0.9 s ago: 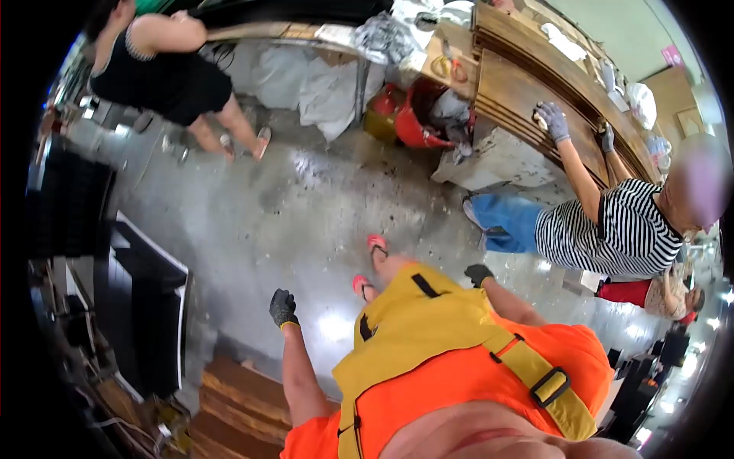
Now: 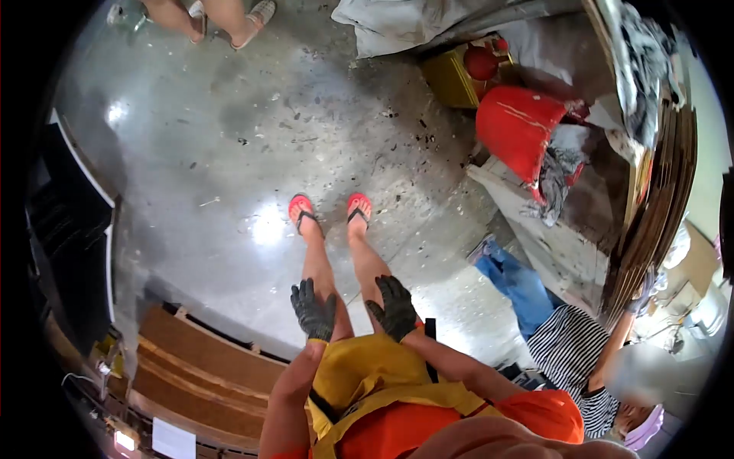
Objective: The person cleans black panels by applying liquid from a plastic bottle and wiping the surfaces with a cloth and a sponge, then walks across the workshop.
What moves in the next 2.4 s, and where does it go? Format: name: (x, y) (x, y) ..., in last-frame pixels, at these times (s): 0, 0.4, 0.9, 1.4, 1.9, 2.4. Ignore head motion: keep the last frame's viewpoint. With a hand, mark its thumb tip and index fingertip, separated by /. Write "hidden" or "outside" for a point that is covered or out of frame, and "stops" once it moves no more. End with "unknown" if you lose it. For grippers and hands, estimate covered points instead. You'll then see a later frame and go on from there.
left hand: (333, 297)/(310, 281) (327, 290)/(306, 271) (327, 282)/(308, 261) (320, 275)/(304, 257) stops
right hand: (373, 302)/(380, 279) (359, 292)/(367, 269) (494, 90)/(511, 82) (496, 59)/(496, 62) (489, 66)/(490, 69) (486, 76)/(490, 76)

